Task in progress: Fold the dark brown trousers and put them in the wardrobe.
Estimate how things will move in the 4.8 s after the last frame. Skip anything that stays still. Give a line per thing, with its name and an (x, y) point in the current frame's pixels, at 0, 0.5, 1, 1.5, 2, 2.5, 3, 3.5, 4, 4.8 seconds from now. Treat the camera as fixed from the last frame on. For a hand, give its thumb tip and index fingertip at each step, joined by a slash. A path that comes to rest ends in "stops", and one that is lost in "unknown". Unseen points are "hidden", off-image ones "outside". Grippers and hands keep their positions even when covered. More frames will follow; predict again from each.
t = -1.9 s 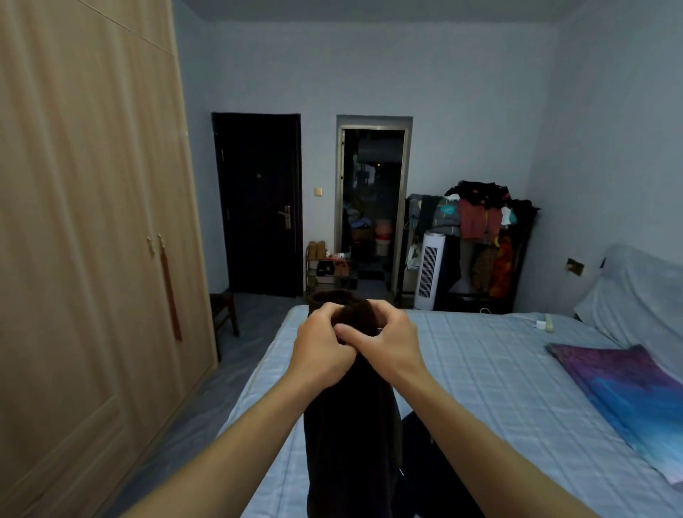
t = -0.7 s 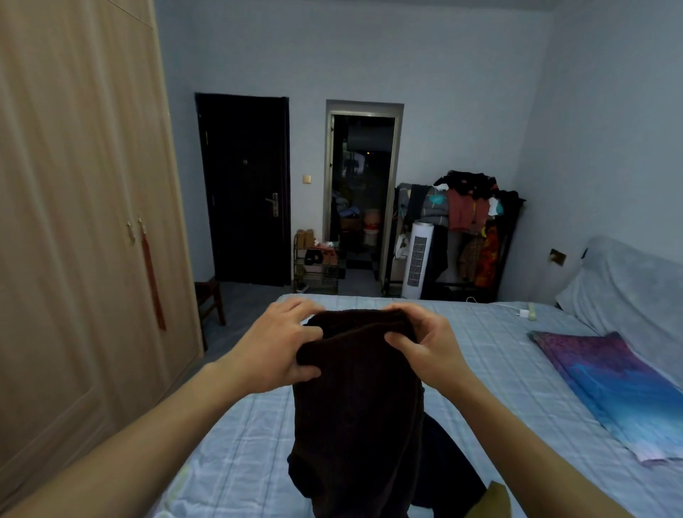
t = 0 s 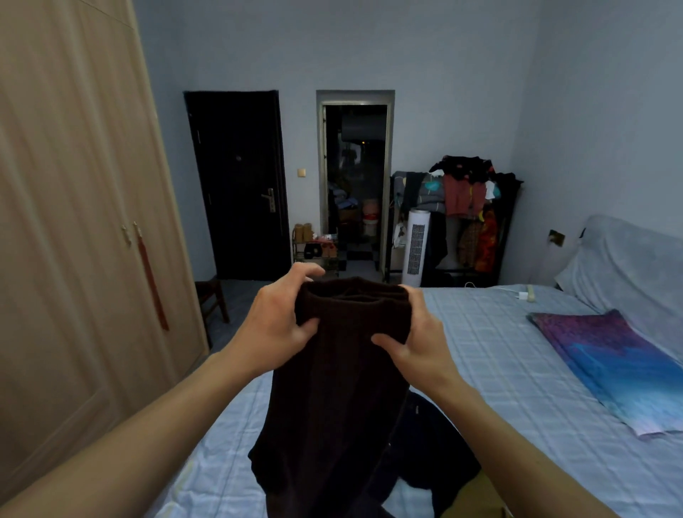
dark brown trousers: (336, 401) (324, 402) outside hidden (115, 428) (277, 353) (290, 354) (298, 378) (294, 453) outside
left hand: (324, 320)/(324, 275) (272, 283)/(269, 249) outside unknown
right hand: (372, 338)/(388, 290) (350, 289)/(367, 238) (115, 109)/outside unknown

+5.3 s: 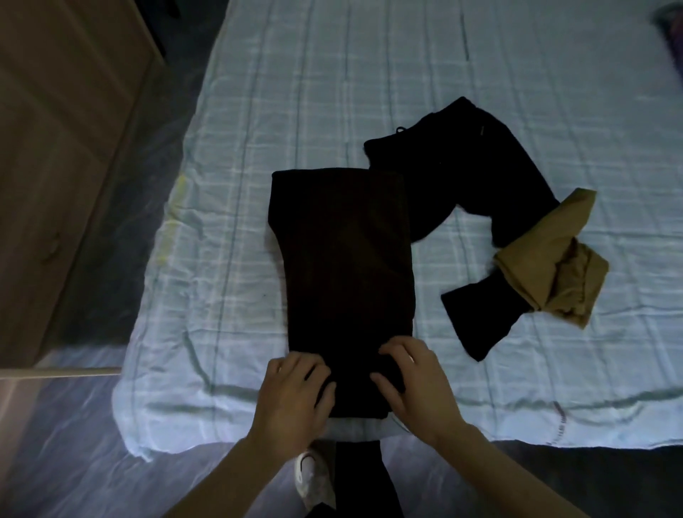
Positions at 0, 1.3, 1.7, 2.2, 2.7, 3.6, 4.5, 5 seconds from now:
dark brown trousers: (345, 283) (346, 286) (346, 287) (347, 285) (351, 270) (354, 192) (335, 184) (335, 196)
left hand: (331, 384)/(329, 378) (302, 425)/(332, 362) (296, 376)/(351, 365) (320, 375)/(350, 369) (334, 352)/(341, 318) (341, 193)/(321, 149) (330, 161)/(332, 141) (342, 193)/(338, 171)
right hand: (376, 372)/(381, 352) (375, 421)/(367, 364) (364, 409)/(366, 359) (362, 417)/(367, 353) (378, 376)/(388, 324) (381, 188)/(391, 147) (344, 183)/(351, 162) (341, 186)/(348, 164)

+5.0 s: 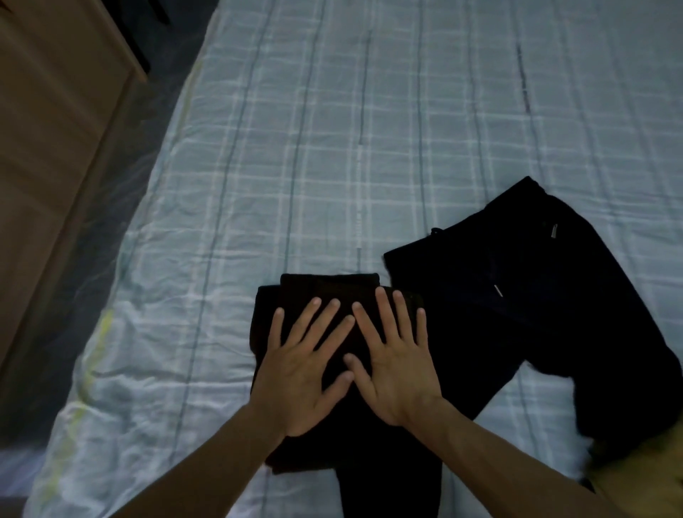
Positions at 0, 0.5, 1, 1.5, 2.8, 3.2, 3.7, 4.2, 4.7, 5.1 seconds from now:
dark brown trousers: (339, 368) (336, 402) (341, 380) (357, 301) hidden hidden hidden hidden hidden hidden
left hand: (350, 369)/(346, 319) (287, 501)/(321, 402) (288, 481)/(325, 391) (313, 359)/(307, 267) unknown
right hand: (350, 351)/(360, 304) (355, 371)/(366, 316) (391, 449)/(389, 373) (408, 337)/(412, 264) unknown

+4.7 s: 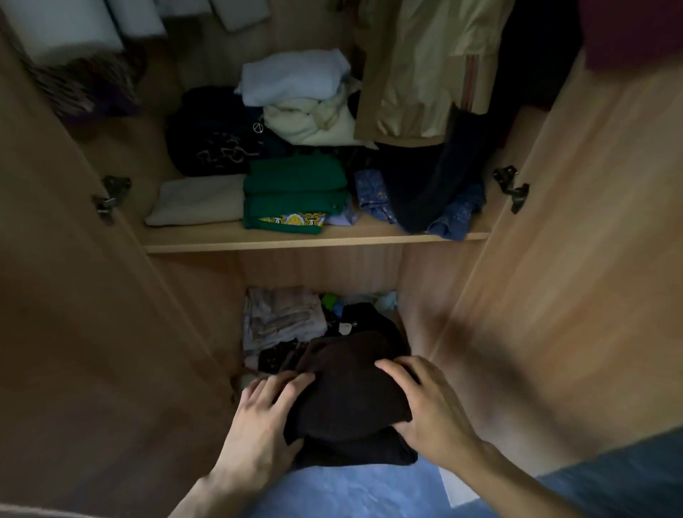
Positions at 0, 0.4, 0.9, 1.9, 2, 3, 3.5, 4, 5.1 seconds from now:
dark brown trousers: (348, 398) (326, 352) (322, 354) (310, 345) (310, 344) (308, 340) stops
left hand: (299, 455)/(314, 380) (299, 375)/(303, 340) (304, 377)/(306, 354) (303, 343)/(304, 330) (308, 350)/(305, 335) (307, 349)/(302, 334) (315, 350)/(312, 335) (304, 349)/(295, 328) outside
right hand: (396, 424)/(379, 363) (353, 365)/(342, 331) (340, 366)/(335, 343) (311, 351)/(312, 335) (311, 351)/(314, 335) (311, 352)/(313, 336) (321, 353)/(324, 331) (331, 343)/(337, 313) outside

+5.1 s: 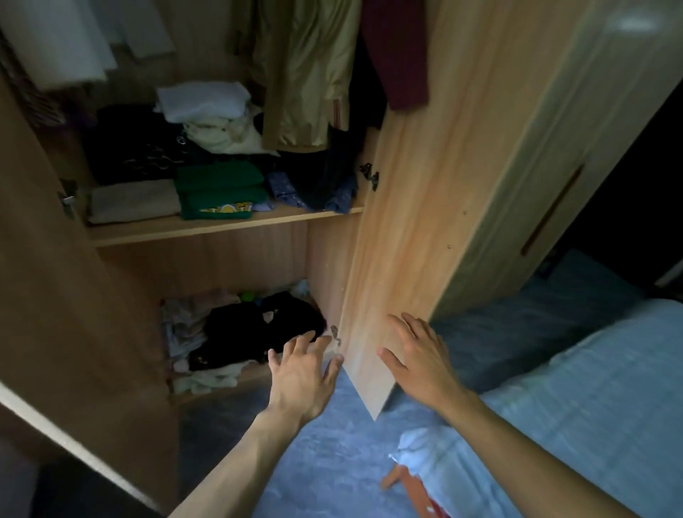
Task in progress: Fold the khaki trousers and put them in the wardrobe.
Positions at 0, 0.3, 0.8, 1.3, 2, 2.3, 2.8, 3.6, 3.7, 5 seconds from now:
left hand: (338, 352)/(330, 332) (450, 385)/(438, 360) outside outside outside outside outside outside outside unknown
right hand: (381, 346)/(390, 315) (501, 400)/(505, 363) outside outside outside outside outside outside outside unknown

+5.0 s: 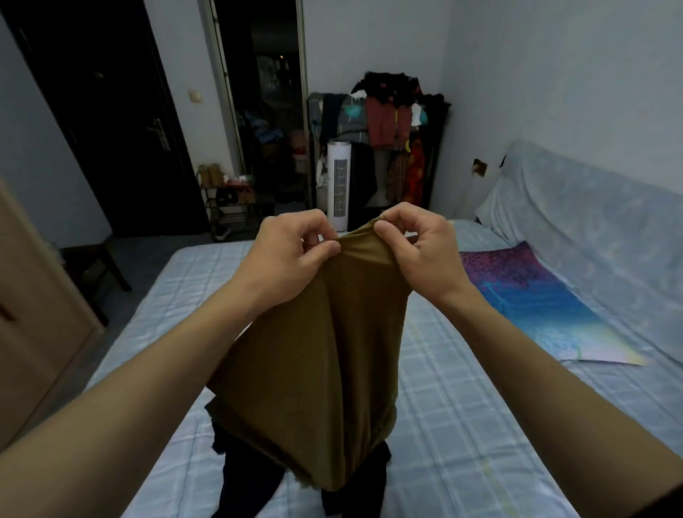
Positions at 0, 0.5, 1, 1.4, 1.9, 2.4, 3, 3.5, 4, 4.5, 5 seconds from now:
khaki trousers: (320, 358) (334, 388) (347, 312) (404, 358) (482, 387) (450, 433) (338, 429) (344, 439) outside outside hidden
left hand: (337, 241)/(335, 244) (345, 190)/(345, 198) (307, 121)/(307, 130) (309, 238)/(302, 230) (416, 465)/(451, 379) (421, 326)/(434, 312) (379, 247)/(376, 226) (322, 346)/(309, 292) (290, 458)/(316, 401) unknown
right hand: (378, 220)/(374, 230) (341, 312)/(336, 284) (398, 327)/(388, 332) (457, 241)/(440, 254) (465, 221)/(444, 231) (443, 266)/(447, 262) (392, 306)/(382, 294) (434, 233)/(414, 239) (592, 357)/(601, 350) outside unknown

